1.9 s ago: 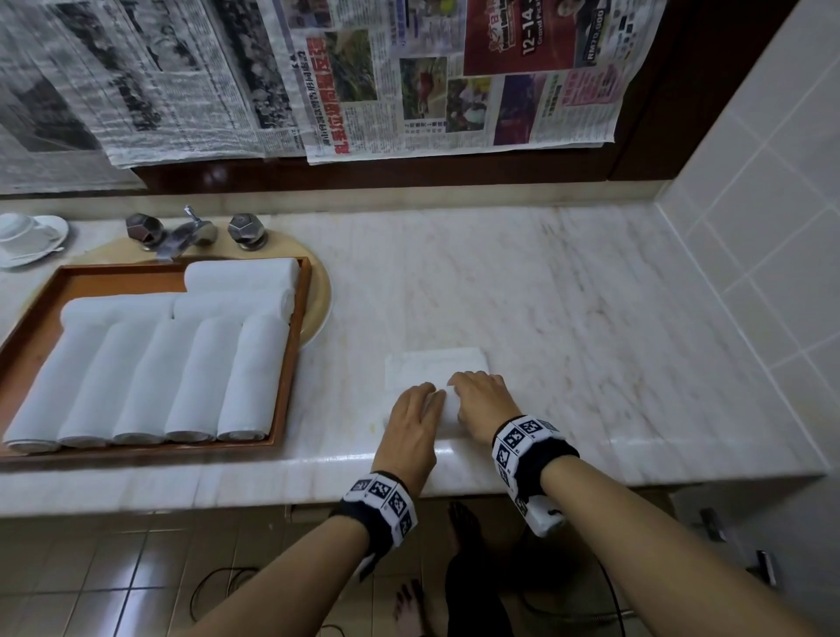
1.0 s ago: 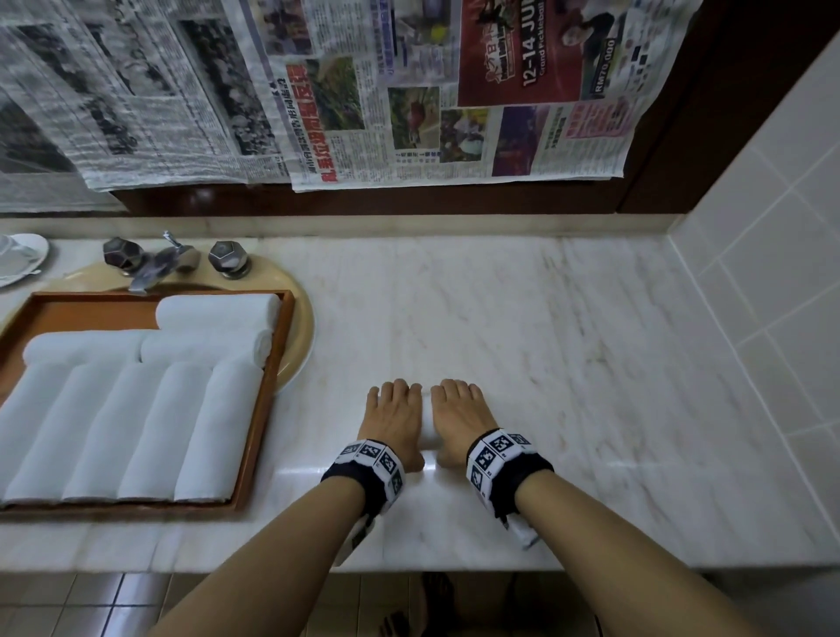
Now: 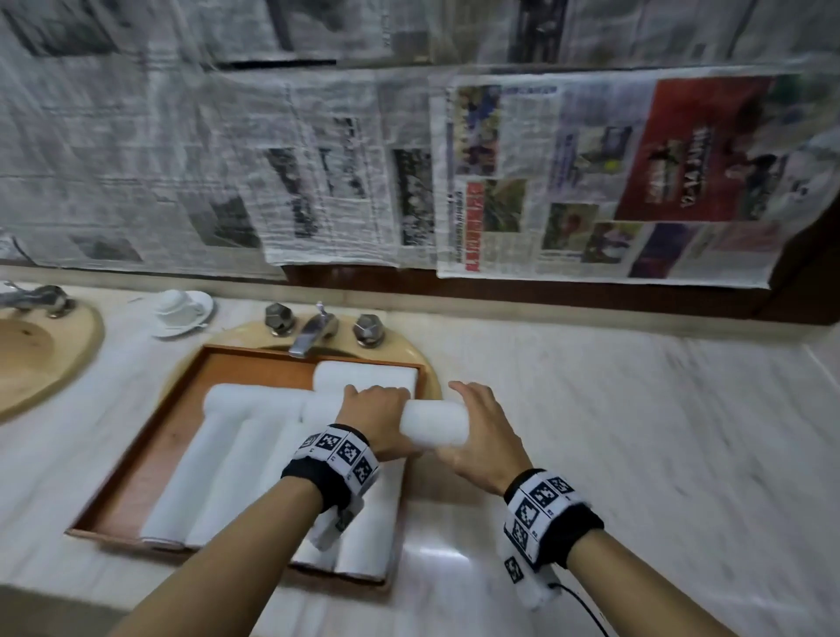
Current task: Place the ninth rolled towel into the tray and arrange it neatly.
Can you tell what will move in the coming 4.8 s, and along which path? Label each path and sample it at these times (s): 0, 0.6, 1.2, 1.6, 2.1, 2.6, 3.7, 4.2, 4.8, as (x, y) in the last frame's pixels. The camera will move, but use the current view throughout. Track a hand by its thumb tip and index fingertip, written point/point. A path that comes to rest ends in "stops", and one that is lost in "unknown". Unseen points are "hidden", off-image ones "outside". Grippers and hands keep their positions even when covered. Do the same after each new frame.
white hand towel: (417, 422) (263, 368) (294, 380) (278, 373) (276, 374) (355, 392) (576, 411) stops
wooden tray of rolled towels: (262, 462) (262, 462) (262, 462) (262, 462) (271, 458) (374, 488) (621, 509) (614, 508) (614, 508)
left hand: (400, 434)/(397, 406) (242, 368)/(248, 352) (266, 384)/(278, 371) (201, 370)/(202, 370) (170, 414)/(160, 435) (254, 440)/(252, 457) (489, 461)/(450, 472) (596, 517)/(558, 503) (577, 508)/(557, 504)
right hand: (429, 448)/(442, 388) (352, 438)/(402, 391) (361, 455)/(407, 399) (359, 450)/(408, 399) (360, 449)/(412, 420) (494, 476)/(512, 454) (763, 520)/(761, 489) (752, 532)/(797, 511) (736, 529)/(796, 514)

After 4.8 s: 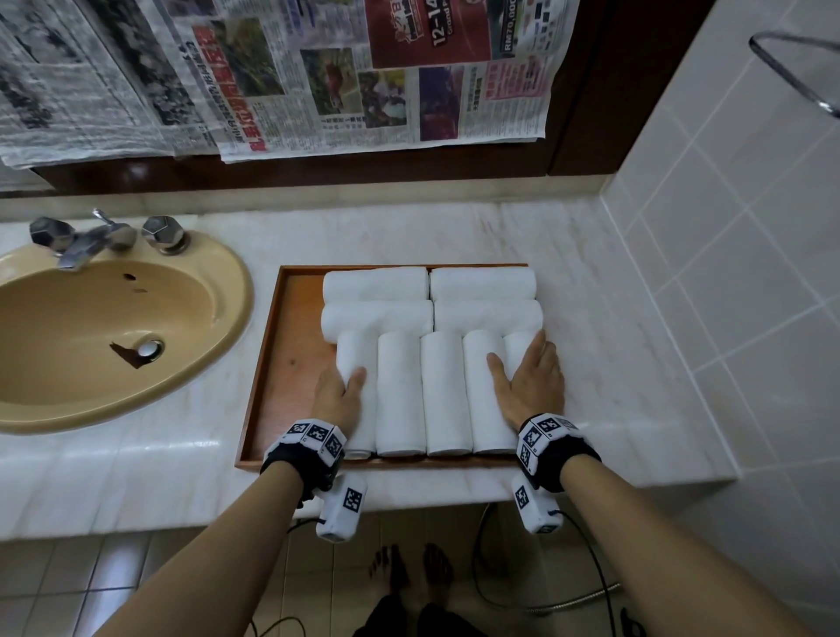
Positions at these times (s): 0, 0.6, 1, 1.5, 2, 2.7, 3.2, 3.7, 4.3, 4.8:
white hand towel: (375, 285) (375, 285) (375, 285) (375, 285) (378, 285) (380, 284) (375, 283) (372, 288) (366, 290) (343, 341)
wooden tray of rolled towels: (400, 361) (400, 361) (400, 361) (400, 361) (400, 361) (401, 359) (413, 358) (414, 362) (411, 359) (422, 374)
left hand: (361, 366)/(354, 368) (401, 373)/(384, 335) (371, 303)/(340, 281) (377, 306)/(336, 323) (407, 294)/(409, 269) (280, 333)/(257, 332) (305, 351)/(281, 352) (296, 333)/(285, 332) (318, 284)/(299, 294) (309, 327)/(289, 351)
right hand: (492, 357)/(544, 336) (431, 385)/(434, 349) (461, 306)/(472, 272) (461, 313)/(470, 282) (457, 303)/(466, 272) (492, 337)/(558, 326) (544, 338)/(619, 357) (515, 370)/(508, 387) (517, 369)/(510, 375) (522, 338)/(509, 351)

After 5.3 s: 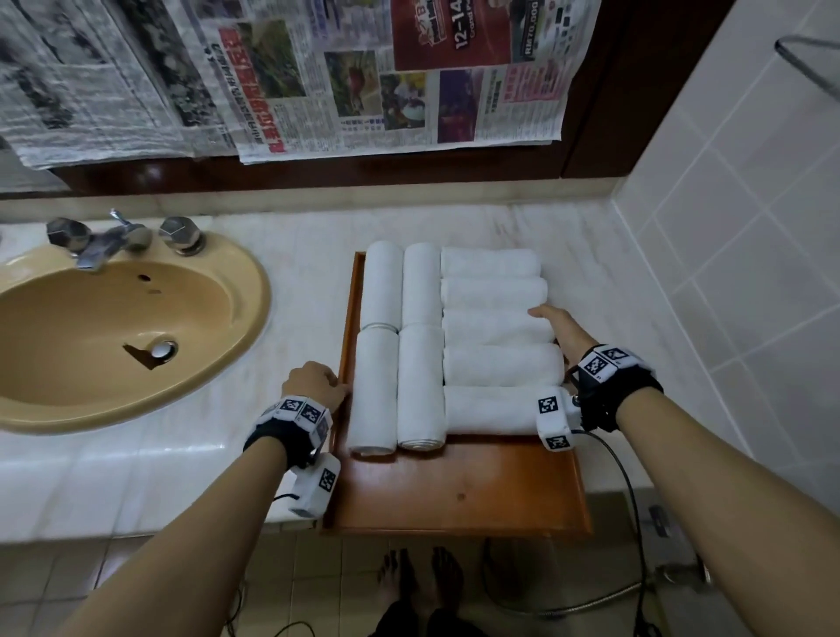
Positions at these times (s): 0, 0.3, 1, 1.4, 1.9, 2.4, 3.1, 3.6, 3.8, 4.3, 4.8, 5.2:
left hand: (349, 389)/(339, 392) (386, 362)/(363, 390) (384, 356)/(372, 377) (378, 361)/(377, 358) (387, 287)/(367, 302) (393, 294)/(374, 298) (380, 291)/(366, 285) (402, 315)/(378, 282) (404, 314)/(379, 283) (399, 361)/(364, 332) stops
right hand: (523, 307)/(526, 317) (473, 339)/(496, 301) (424, 363)/(428, 321) (419, 371)/(425, 331) (431, 319)/(428, 287) (429, 319)/(428, 288) (424, 316)/(412, 289) (453, 322)/(460, 291) (450, 323)/(458, 290) (464, 367)/(471, 337) (470, 371)/(470, 343) (409, 410)/(422, 338)

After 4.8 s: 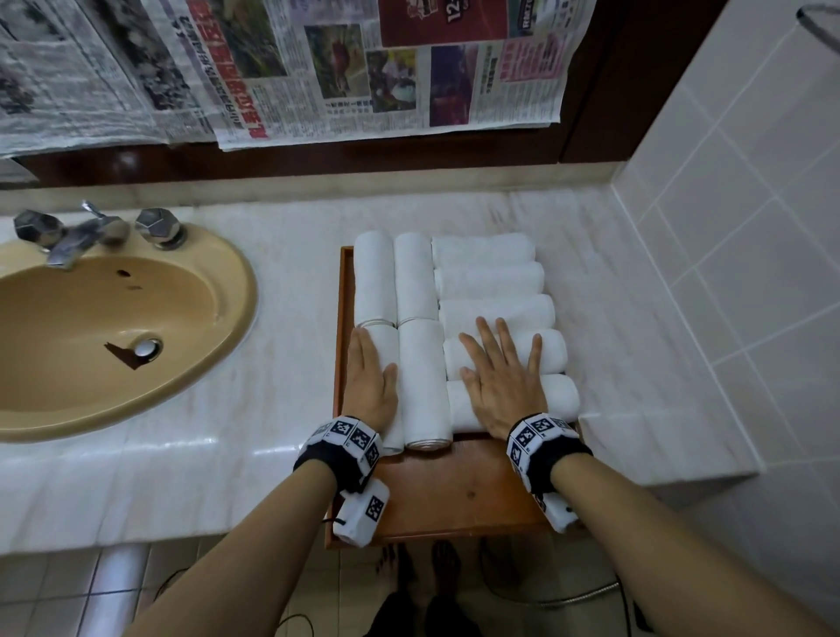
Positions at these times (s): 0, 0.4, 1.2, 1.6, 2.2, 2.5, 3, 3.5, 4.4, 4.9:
white hand towel: (379, 387) (378, 387) (376, 386) (390, 381) (443, 354) (472, 330) (515, 308) (522, 290) stops
wooden tray of rolled towels: (455, 377) (455, 377) (455, 377) (469, 371) (515, 344) (539, 330) (574, 306) (581, 290) (578, 286) (586, 282)
left hand: (391, 365)/(358, 330) (391, 364)/(357, 329) (369, 361)/(330, 334) (376, 360)/(352, 353) (433, 361)/(408, 349) (472, 336)/(439, 326) (513, 312)/(474, 305) (518, 296)/(481, 288) (500, 333)/(481, 304) (532, 285)/(512, 301)
right hand: (466, 369)/(465, 338) (402, 411)/(416, 335) (430, 395)/(452, 324) (490, 363)/(505, 323) (539, 353)/(562, 321) (565, 331)/(586, 303) (594, 340)/(619, 275) (600, 317)/(626, 256) (592, 353)/(639, 334) (571, 292)/(576, 264)

